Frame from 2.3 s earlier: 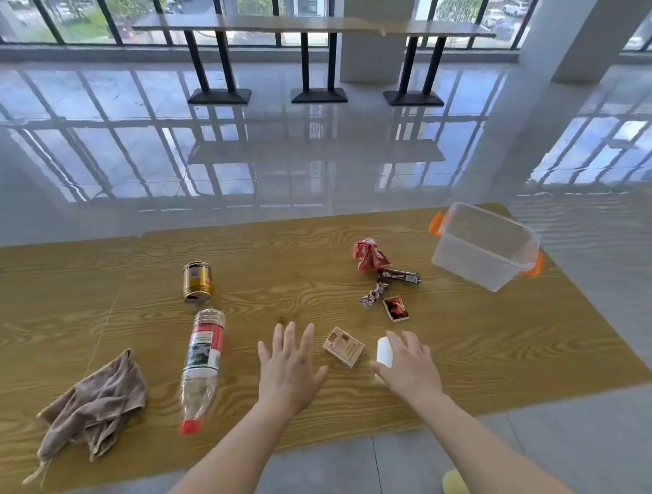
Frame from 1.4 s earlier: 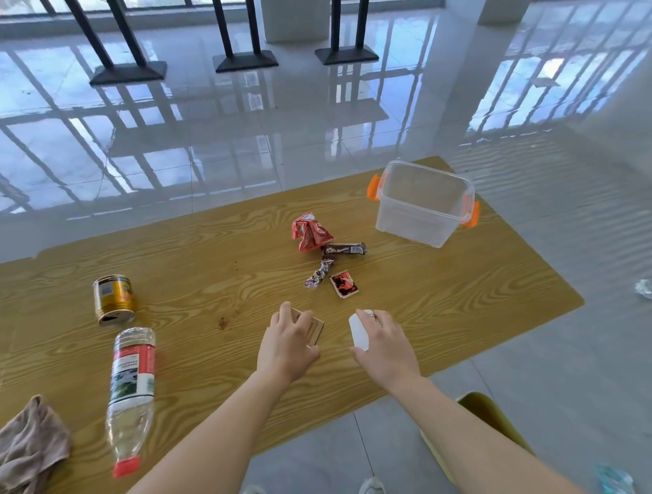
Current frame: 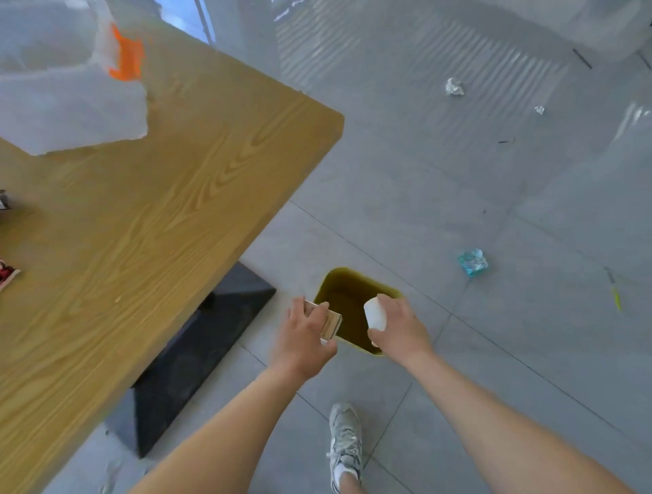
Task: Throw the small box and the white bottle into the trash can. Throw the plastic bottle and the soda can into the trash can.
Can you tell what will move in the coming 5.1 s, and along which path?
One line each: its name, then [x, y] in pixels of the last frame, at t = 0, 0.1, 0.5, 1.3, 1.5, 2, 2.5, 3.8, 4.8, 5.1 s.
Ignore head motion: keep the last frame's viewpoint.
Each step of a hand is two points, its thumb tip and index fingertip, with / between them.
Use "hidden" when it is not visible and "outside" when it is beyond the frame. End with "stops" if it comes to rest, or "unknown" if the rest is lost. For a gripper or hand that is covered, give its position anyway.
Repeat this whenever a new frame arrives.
small tan cardboard box: [325, 321] [333, 317] [344, 315] [337, 320] [337, 320] hidden hidden hidden hidden hidden
small white bottle: [375, 316] [376, 313] [371, 319] [358, 330] [358, 330] hidden hidden hidden hidden hidden
left hand: [341, 337]/[328, 299] [346, 332]/[333, 297] [349, 329]/[346, 307] [340, 316]/[334, 297] [338, 319]/[329, 296] [338, 341]/[324, 296] [150, 419]/[107, 328] outside outside outside
right hand: [371, 328]/[381, 294] [372, 326]/[381, 296] [371, 328]/[376, 306] [367, 319]/[373, 298] [363, 321]/[370, 297] [352, 327]/[366, 285] [222, 340]/[237, 258] outside outside outside

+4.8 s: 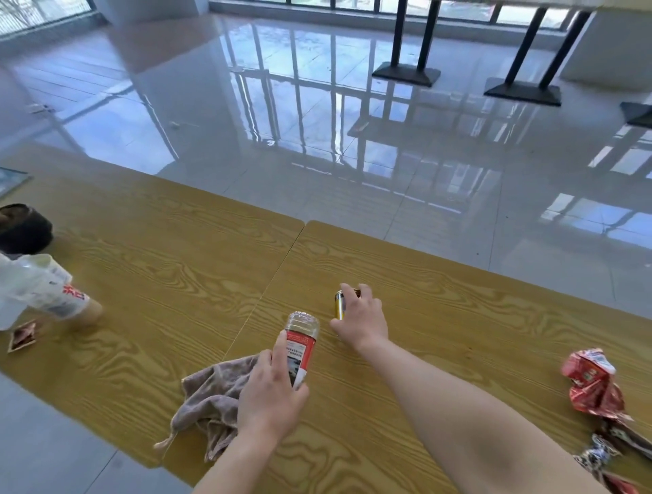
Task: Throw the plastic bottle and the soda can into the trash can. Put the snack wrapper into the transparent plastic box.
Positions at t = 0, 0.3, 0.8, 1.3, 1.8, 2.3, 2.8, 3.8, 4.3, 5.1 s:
clear plastic bottle with red label and cap: [296, 356] [311, 348] [371, 385] outside outside outside outside outside stops
gold soda can: [344, 305] [364, 319] [450, 426] outside outside outside outside hidden hidden hidden
left hand: [303, 375]/[278, 330] [315, 369]/[293, 319] [370, 420]/[364, 351] outside/[525, 484] outside outside outside outside outside outside
right hand: [334, 320]/[344, 284] [357, 338]/[364, 298] [432, 436]/[454, 384] outside outside outside outside outside outside unknown

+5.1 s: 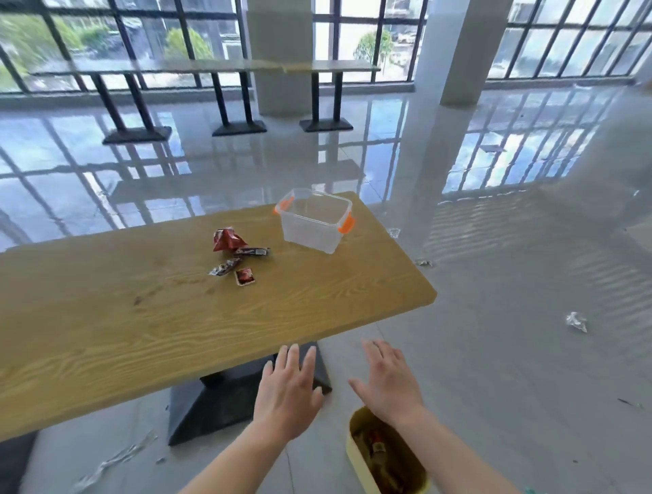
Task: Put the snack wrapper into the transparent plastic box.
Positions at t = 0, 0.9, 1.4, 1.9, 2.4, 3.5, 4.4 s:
transparent plastic box with orange latches: [314, 220] [314, 220] [314, 220] [314, 213] [314, 217] [136, 265] [140, 304]
left hand: [321, 383]/[311, 342] [202, 300]/[195, 265] [257, 239]/[249, 216] [281, 197]/[275, 202] [280, 206]/[280, 210] [75, 283]/[71, 282] [96, 329]/[68, 311]
right hand: [349, 375]/[364, 334] [242, 295]/[262, 264] [301, 228]/[317, 211] [334, 211]/[347, 207] [337, 218]/[344, 215] [176, 246]/[179, 230] [169, 265]/[189, 256]

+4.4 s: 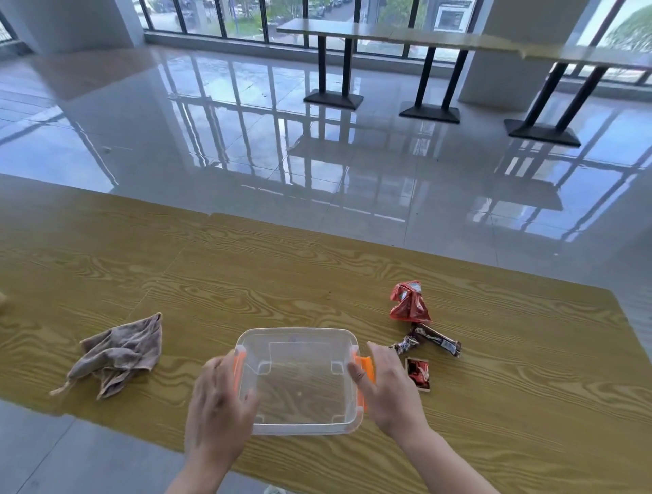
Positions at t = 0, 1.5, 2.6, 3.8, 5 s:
dark brown chocolate bar wrapper: [437, 339] [437, 339] [437, 339] [421, 329] [395, 312]
twisted silver candy wrapper: [405, 344] [394, 350] [287, 357] [276, 380] [276, 380]
small square red and black packet: [418, 373] [406, 358] [301, 372] [312, 406] [312, 406]
left hand: [249, 398]/[233, 359] [258, 384]/[239, 349] [244, 387]/[236, 348] [248, 389]/[240, 347] [249, 389]/[240, 346]
right hand: [350, 362]/[370, 339] [415, 361]/[412, 359] [300, 376]/[307, 365] [423, 331]/[428, 325] [397, 311]/[398, 304]

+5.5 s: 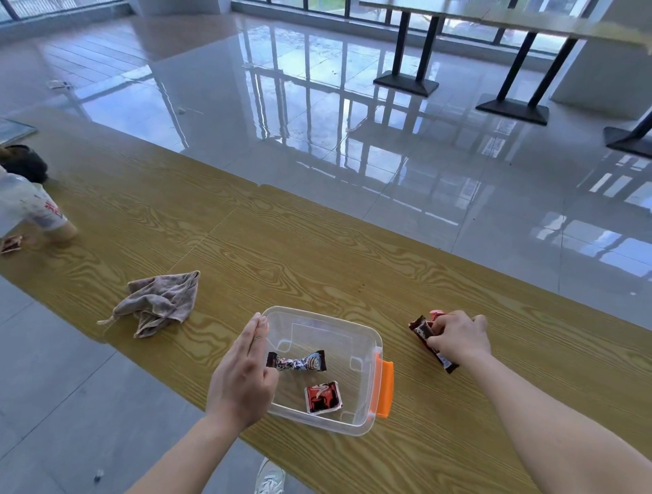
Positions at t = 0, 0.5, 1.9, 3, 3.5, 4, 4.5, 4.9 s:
transparent plastic box with orange latches: [321, 370] [321, 370] [321, 370] [319, 370] [383, 371] [517, 397] [623, 396] outside
crumpled red snack bag: [436, 319] [409, 278] [642, 378] stops
dark brown chocolate bar wrapper: [430, 341] [391, 295] [628, 399] stops
left hand: [264, 366]/[263, 319] [264, 366]/[262, 317] [265, 364]/[261, 320] [259, 344]/[260, 327] [324, 333]/[323, 312] [455, 335]/[449, 315] [547, 332]/[541, 315] [577, 326]/[571, 307]
right hand: [430, 337]/[430, 333] [386, 299]/[395, 292] [355, 362]/[345, 351] [372, 362]/[384, 333] [447, 373]/[454, 350] [595, 425]/[603, 414] outside outside

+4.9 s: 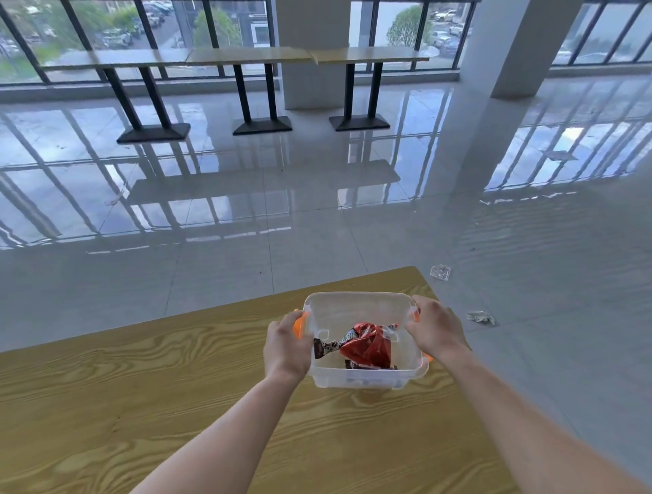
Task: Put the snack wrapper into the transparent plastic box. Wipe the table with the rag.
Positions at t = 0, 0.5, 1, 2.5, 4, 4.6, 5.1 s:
transparent plastic box with orange latches: [364, 339] [375, 327] [373, 326] [391, 300] stops
left hand: [309, 327]/[302, 310] [330, 308]/[319, 291] [335, 306]/[321, 278] outside outside outside outside
right hand: [415, 316]/[418, 320] [422, 297]/[419, 297] [407, 310]/[411, 284] outside/[62, 428] outside outside outside/[137, 490]

